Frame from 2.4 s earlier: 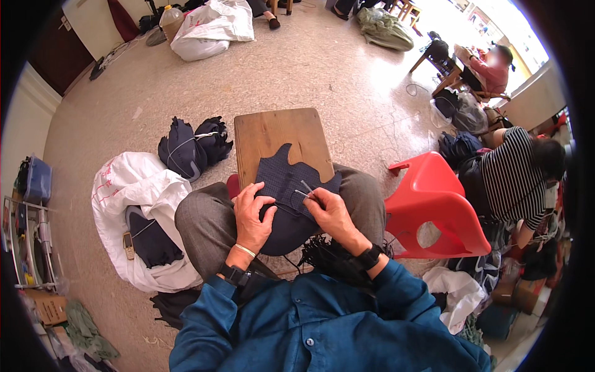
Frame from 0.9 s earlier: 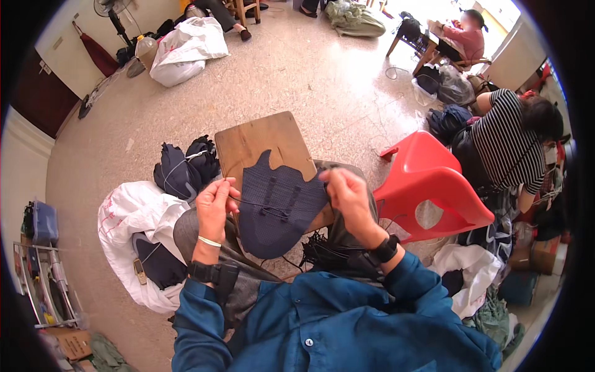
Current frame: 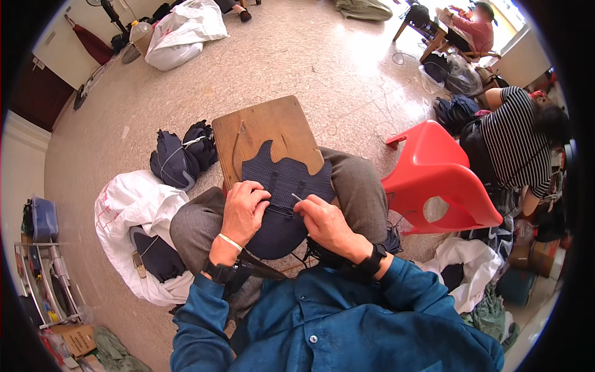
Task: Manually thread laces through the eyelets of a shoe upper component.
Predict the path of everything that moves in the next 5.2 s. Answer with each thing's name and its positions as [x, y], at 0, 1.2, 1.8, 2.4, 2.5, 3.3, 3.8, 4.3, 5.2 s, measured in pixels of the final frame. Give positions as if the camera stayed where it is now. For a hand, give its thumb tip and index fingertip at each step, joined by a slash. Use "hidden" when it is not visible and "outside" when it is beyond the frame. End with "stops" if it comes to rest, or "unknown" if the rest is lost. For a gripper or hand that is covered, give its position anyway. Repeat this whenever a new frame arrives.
dark shoelace with clear tips: [280, 210] [283, 210] [288, 210] [288, 212] [288, 211] [287, 212] [296, 211] stops
left hand: [267, 203]/[267, 198] [272, 208]/[269, 205] [284, 212]/[284, 208] [280, 210]/[280, 206] [279, 210]/[280, 207] [272, 226]/[280, 208] [285, 210]/[287, 206] [286, 214]/[285, 208] [288, 214]/[289, 206]
right hand: [304, 213]/[298, 207] [297, 210]/[299, 207] [297, 216]/[298, 212] [296, 220]/[297, 211] [296, 220]/[297, 211] [322, 194]/[313, 193] [310, 208]/[312, 207] [308, 208]/[311, 210] [306, 207]/[307, 208]

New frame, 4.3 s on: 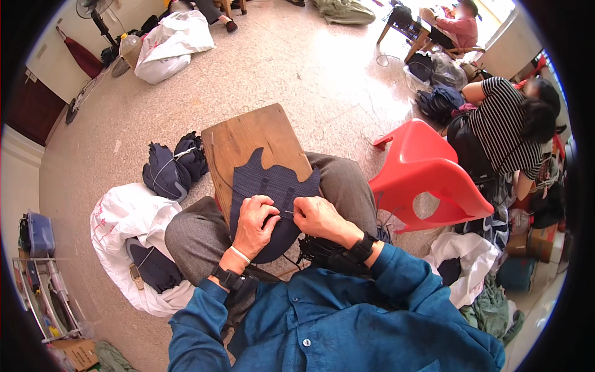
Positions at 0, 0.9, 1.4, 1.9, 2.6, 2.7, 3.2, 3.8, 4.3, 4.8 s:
dark shoelace with clear tips: [284, 215] [285, 213] [284, 212] [280, 211] [282, 212] [283, 211] [277, 211] [262, 209] stops
left hand: [277, 218]/[275, 212] [279, 218]/[279, 210] [279, 217]/[276, 204] [275, 211]/[274, 205] [274, 213]/[278, 208] [275, 211]/[277, 208] [264, 206]/[264, 204] [178, 201]/[175, 200] [233, 201]/[232, 200] [215, 182]/[212, 177]
right hand: [298, 211]/[301, 213] [296, 211]/[297, 212] [293, 211]/[297, 208] [287, 210]/[290, 207] [296, 208]/[292, 206] [297, 207]/[292, 205] [296, 204]/[290, 202] [295, 209]/[293, 204] [291, 208]/[288, 200] [315, 188]/[306, 190]

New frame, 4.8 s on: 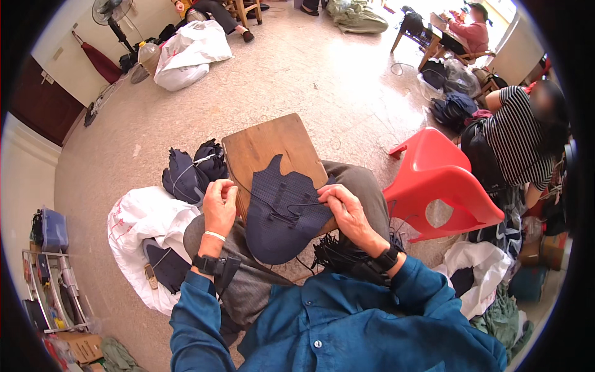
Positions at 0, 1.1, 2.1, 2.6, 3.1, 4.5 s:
left hand: [234, 188]/[232, 183] [254, 187]/[254, 184] [266, 205]/[264, 204] [273, 208]/[271, 207] stops
right hand: [329, 195]/[321, 197] [311, 214]/[305, 212] [293, 214]/[285, 202] [290, 213]/[284, 204] [288, 218]/[289, 203] [297, 206]/[297, 202]

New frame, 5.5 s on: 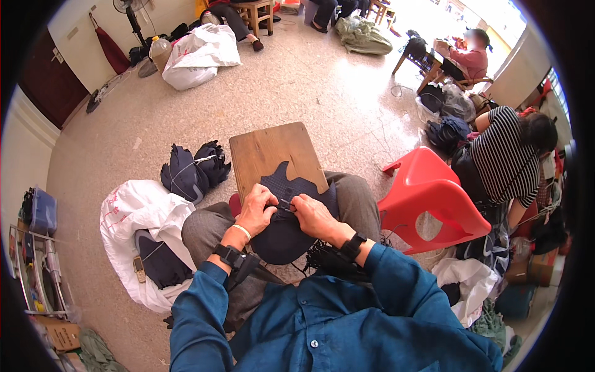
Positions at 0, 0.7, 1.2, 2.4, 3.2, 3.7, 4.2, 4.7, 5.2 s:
dark shoelace with clear tips: [284, 211] [282, 211] [294, 216] [297, 216] [291, 217] [286, 218] [297, 217] [297, 215] [295, 209]
left hand: [275, 208]/[274, 206] [273, 204]/[274, 203] [271, 202]/[275, 203] [279, 215]/[276, 208] [270, 182]/[273, 180] [260, 198]/[262, 192] [293, 221]/[293, 207] [293, 214]/[292, 204] [292, 212]/[293, 203]
right hand: [296, 210]/[294, 207] [288, 209]/[291, 206] [344, 219]/[347, 219] [349, 211]/[345, 213] [326, 213]/[327, 211] [311, 210]/[315, 199] [311, 213]/[311, 210] [311, 207]/[314, 208] [303, 206]/[300, 202]

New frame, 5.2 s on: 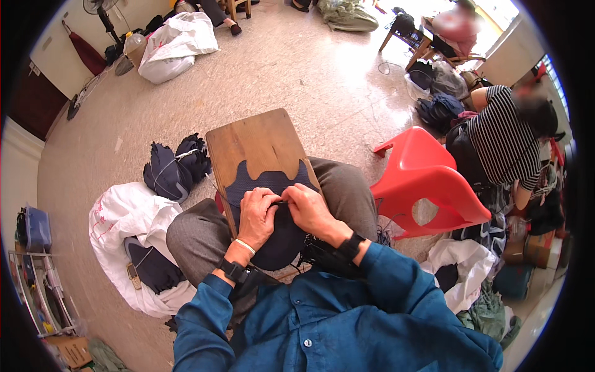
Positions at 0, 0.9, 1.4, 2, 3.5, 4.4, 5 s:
dark shoelace with clear tips: [282, 206] [280, 206] [272, 206] [266, 209] [269, 216] [264, 213] [266, 212]
left hand: [279, 209]/[279, 199] [271, 205]/[275, 200] [264, 203]/[262, 202] [218, 207]/[215, 206] [266, 209]/[266, 207] [255, 203]/[256, 201] [265, 210]/[264, 208]
right hand: [290, 201]/[287, 198] [297, 202]/[293, 195] [300, 200]/[294, 197] [299, 200]/[294, 198] [269, 215]/[267, 210] [271, 211]/[268, 207] [269, 215]/[267, 213]

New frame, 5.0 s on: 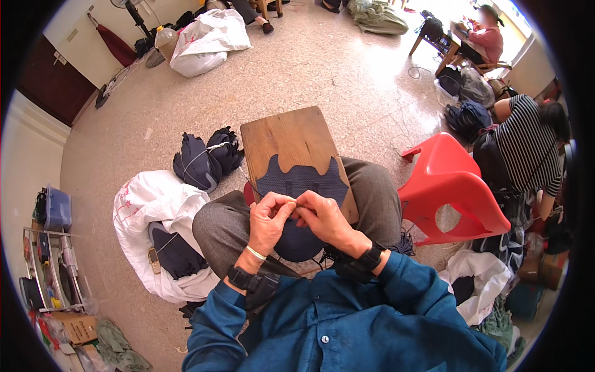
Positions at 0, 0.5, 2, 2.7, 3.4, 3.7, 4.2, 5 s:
left hand: [294, 203]/[293, 201] [243, 171]/[242, 170] [277, 200]/[276, 200] [275, 205]/[273, 205] [278, 205]/[275, 205] [281, 203]/[278, 204] [288, 204]/[285, 205] [283, 202]/[284, 199]
right hand: [297, 208]/[296, 206] [318, 201]/[314, 198] [300, 204]/[297, 200] [301, 197]/[299, 192] [309, 195]/[304, 190] [322, 193]/[316, 191] [308, 201]/[309, 193] [305, 208]/[309, 206]

